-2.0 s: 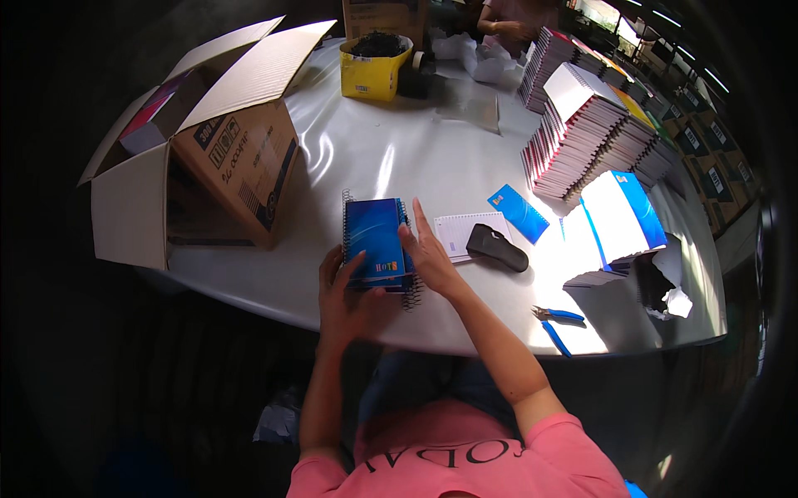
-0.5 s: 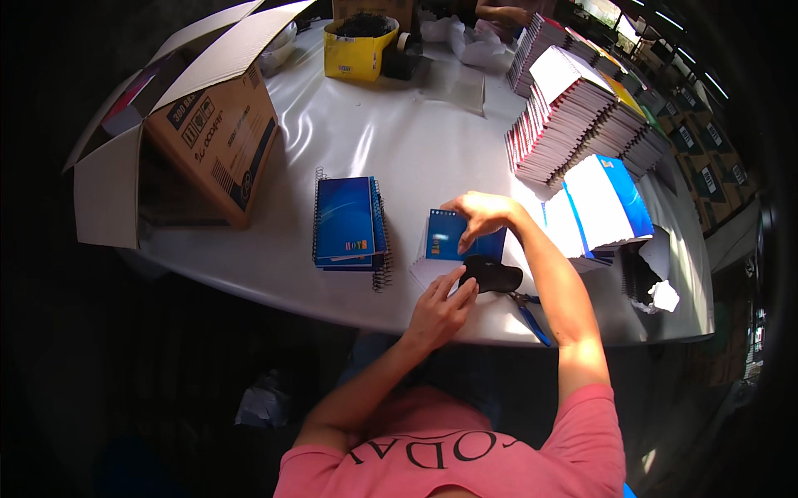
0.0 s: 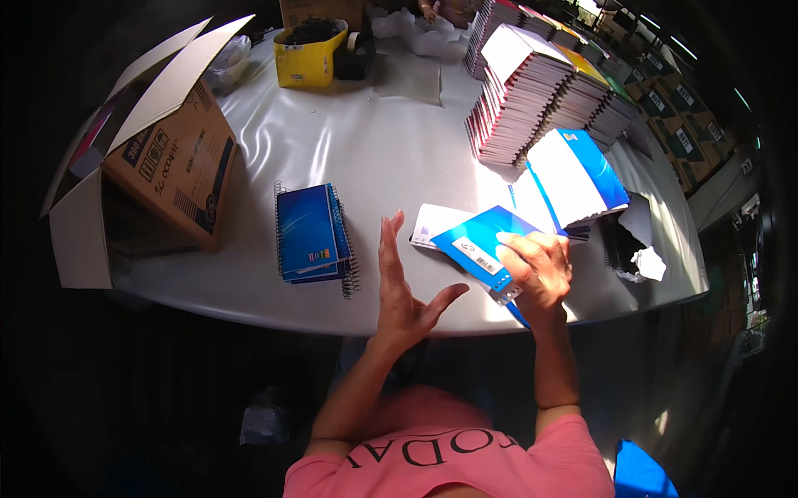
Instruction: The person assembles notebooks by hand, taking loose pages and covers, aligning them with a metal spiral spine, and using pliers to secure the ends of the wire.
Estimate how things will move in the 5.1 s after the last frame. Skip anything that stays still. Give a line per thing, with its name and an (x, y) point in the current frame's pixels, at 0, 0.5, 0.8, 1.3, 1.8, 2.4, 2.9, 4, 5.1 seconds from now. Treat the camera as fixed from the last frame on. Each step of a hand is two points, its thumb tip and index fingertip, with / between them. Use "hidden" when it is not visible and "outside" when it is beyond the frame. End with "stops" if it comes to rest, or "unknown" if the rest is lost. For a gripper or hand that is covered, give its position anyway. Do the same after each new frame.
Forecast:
small notebook with blue cover and lined pages: (459, 237) (444, 293) (452, 296) (446, 294) (445, 299) (447, 301) (447, 291) stops
left hand: (460, 283)/(386, 221) (428, 300)/(396, 253) (436, 306)/(388, 259) (426, 301)/(387, 263) (419, 315)/(435, 292) (426, 331)/(437, 309) (423, 325)/(442, 292) (474, 304)/(452, 283) (477, 299)/(448, 291)
right hand: (499, 264)/(501, 251) (472, 320)/(450, 259) (466, 316)/(487, 264) (459, 301)/(467, 289) (470, 303)/(471, 291) (478, 304)/(473, 289) (477, 306)/(473, 287) (598, 235)/(603, 222) (488, 299)/(488, 283)

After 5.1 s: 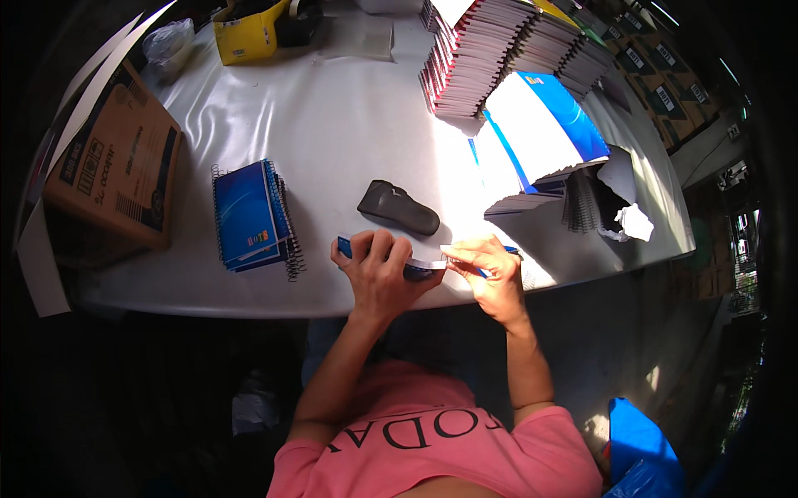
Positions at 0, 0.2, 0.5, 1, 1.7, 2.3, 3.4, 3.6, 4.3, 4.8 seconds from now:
small notebook with blue cover and lined pages: (399, 259) (397, 258) (400, 252) (410, 264) (400, 270) (405, 265) (402, 262) (400, 263) (400, 253) (385, 239)
black rubber pad tool: (398, 208) (398, 208) (398, 208) (398, 208) (395, 200) (456, 263) (403, 242) (394, 249) (374, 208) (374, 208)
blue-handled pliers: (509, 253) (509, 253) (509, 253) (509, 253) (509, 253) (509, 253) (509, 253) (509, 253) (486, 255) (451, 262)
black wire spiral coil: (451, 261) (452, 261) (456, 261) (462, 268) (469, 273) (491, 292) (445, 271) (434, 271) (407, 234) (389, 208)
left hand: (440, 266)/(404, 260) (443, 274)/(404, 258) (444, 273)/(407, 246) (437, 276)/(406, 243) (423, 279)/(385, 260) (431, 275)/(387, 261) (420, 272)/(355, 233) (420, 278)/(354, 236) (378, 250)/(370, 243) (365, 249)/(350, 235)
right hand: (451, 266)/(449, 249) (453, 273)/(450, 255) (455, 270)/(449, 252) (454, 274)/(449, 241) (418, 218)/(413, 195) (457, 267)/(447, 255) (424, 245)/(417, 238) (421, 248)/(400, 237) (475, 274)/(493, 238) (443, 280)/(453, 249)

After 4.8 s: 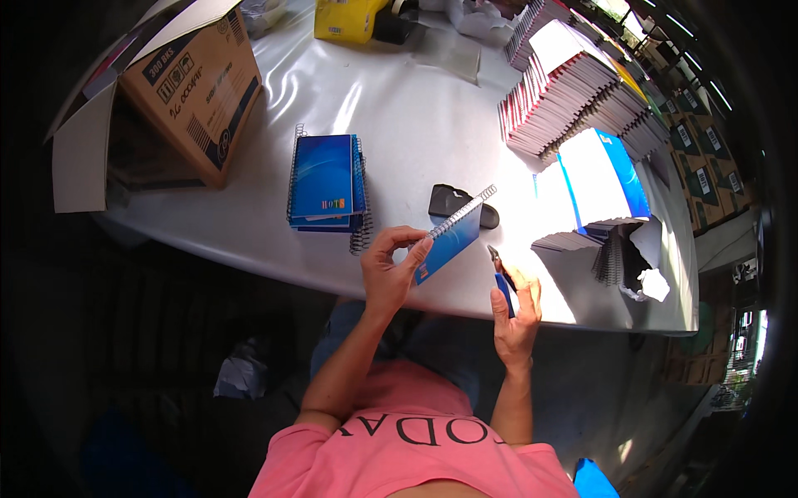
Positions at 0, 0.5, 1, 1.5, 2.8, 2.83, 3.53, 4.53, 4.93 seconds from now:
small notebook with blue cover and lined pages: (449, 240) (440, 261) (446, 249) (434, 222) (445, 234) (450, 234) (449, 266) (473, 271) (462, 279)
blue-handled pliers: (503, 276) (466, 259) (484, 277) (479, 288) (519, 273) (521, 274) (539, 279) stops
black wire spiral coil: (460, 214) (461, 227) (461, 241) (450, 218) (446, 203) (447, 200) hidden (474, 258) (464, 269)
left hand: (428, 245)/(418, 228) (450, 274)/(434, 252) (444, 263)/(434, 250) (432, 257)/(432, 249) (407, 229)/(394, 207) (406, 230)/(397, 210) (434, 230)/(483, 233) (404, 235)/(466, 228) (389, 234)/(442, 226)
right hand: (492, 290)/(506, 265) (475, 268)/(458, 233) (472, 296)/(471, 260) (464, 304)/(471, 271) (506, 285)/(519, 259) (509, 284)/(522, 260) (497, 267)/(481, 247) (530, 270)/(522, 256) (520, 267)/(514, 254)

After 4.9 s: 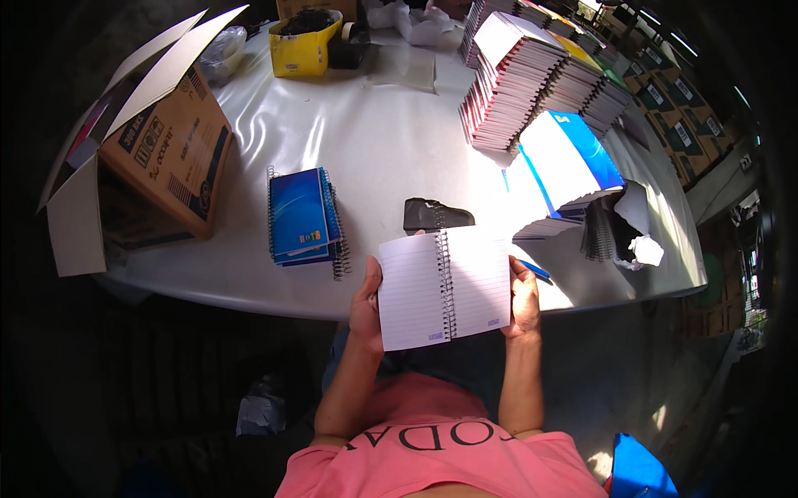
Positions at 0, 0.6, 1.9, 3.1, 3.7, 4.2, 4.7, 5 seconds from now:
small notebook with blue cover and lined pages: (445, 286) (446, 288) (430, 291) (300, 213) (339, 230) (326, 268) (337, 248) (328, 238)
black wire spiral coil: (445, 276) hidden (425, 288) hidden hidden hidden hidden hidden
stack of blue spiral notebooks: (303, 217) (303, 217) (303, 217) (303, 217) (327, 227) (315, 240) (332, 247) (326, 239)
left hand: (366, 257)/(415, 239) (453, 305)/(415, 234) (375, 285)/(413, 270) (260, 229)/(263, 224) (310, 244)/(295, 194) (312, 274)/(277, 204) (316, 199)/(301, 205) (313, 197)/(319, 201)
right hand: (503, 263)/(494, 252) (462, 280)/(476, 246) (484, 274)/(466, 268) (313, 203)/(290, 212) (336, 230)/(332, 186) (342, 281)/(343, 172) (335, 214)/(341, 207) (331, 197)/(335, 203)

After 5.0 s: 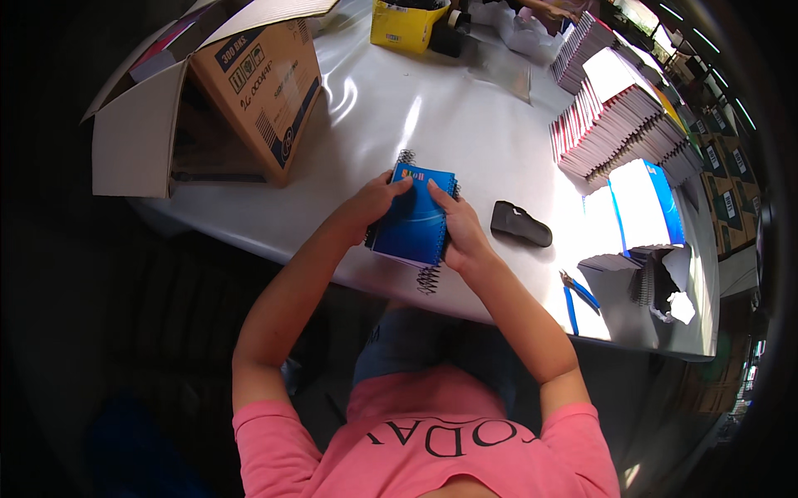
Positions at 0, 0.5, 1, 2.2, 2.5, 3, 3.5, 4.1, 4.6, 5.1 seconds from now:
small notebook with blue cover and lined pages: (414, 217) (404, 180) (415, 182) (415, 182) (402, 183) (493, 222) (500, 269) (522, 272) (524, 256) (522, 254)
blue-handled pliers: (575, 295) (575, 295) (575, 295) (575, 295) (575, 295) (575, 295) (569, 291) (542, 292) (535, 299) (529, 300)
black wire spiral coil: hidden (429, 198) (433, 201) (433, 201) (424, 196) (494, 214) (510, 265) (532, 265) (532, 250) (531, 244)
stack of blue spiral notebooks: (411, 218) (402, 185) stops
left hand: (413, 173)/(410, 178) (373, 133)/(398, 156) (416, 185)/(371, 130) (407, 173)/(374, 144) (391, 163)/(367, 144) (484, 235)/(492, 177) (478, 260)/(473, 233) (504, 266)/(489, 256) (511, 271)/(499, 265) (505, 270)/(492, 268)
right hand: (431, 177)/(426, 184) (443, 145)/(437, 167) (671, 223)/(676, 226) (630, 200)/(629, 182) (421, 201)/(436, 179) (511, 240)/(521, 201) (563, 304)/(588, 282) (523, 306)/(545, 271) (518, 315)/(535, 278) (512, 314)/(527, 281)

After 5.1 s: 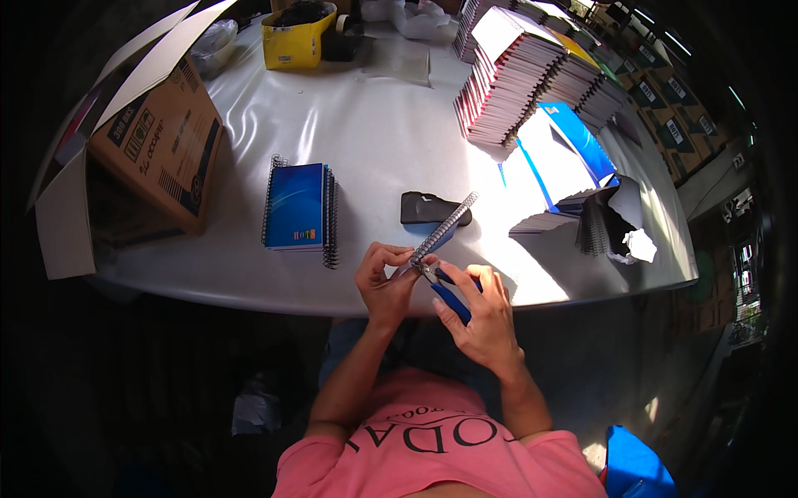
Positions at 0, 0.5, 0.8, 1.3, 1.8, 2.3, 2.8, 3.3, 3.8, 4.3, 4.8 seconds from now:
small notebook with blue cover and lined pages: (431, 242) (419, 236) (418, 253) (435, 278) (430, 284) (426, 288) (427, 288) (434, 295) (426, 289) (429, 291) (441, 288)
black rubber pad tool: (431, 208) (431, 208) (431, 208) (457, 199) (499, 212) (427, 258) (450, 271) (409, 275) (418, 241) (420, 240) (430, 228)
blue-handled pliers: (448, 286) (513, 252) (501, 252) (522, 260) stops
black wire spiral coil: (444, 228) (427, 222) (428, 242) (444, 272) (439, 283) (431, 284) (412, 267) (383, 239) (367, 237) (363, 219) (372, 211)
left hand: (424, 261)/(407, 263) (398, 244)/(383, 232) (393, 248)/(375, 220) (439, 278)/(397, 242) (437, 292)/(398, 252) (436, 298)/(398, 254) (434, 296)/(399, 249) (431, 300)/(399, 249) (431, 302)/(410, 253) (435, 306)/(412, 248) (444, 307)/(426, 240)
right hand: (438, 304)/(446, 266) (496, 263)/(513, 239) (492, 264)/(504, 236) (470, 213)/(460, 197) (484, 235)/(486, 215) (441, 272)/(435, 258) (441, 265)/(435, 255) (435, 263)/(429, 256) (428, 245)/(422, 236) (426, 241)/(423, 235) (442, 232)/(437, 223)

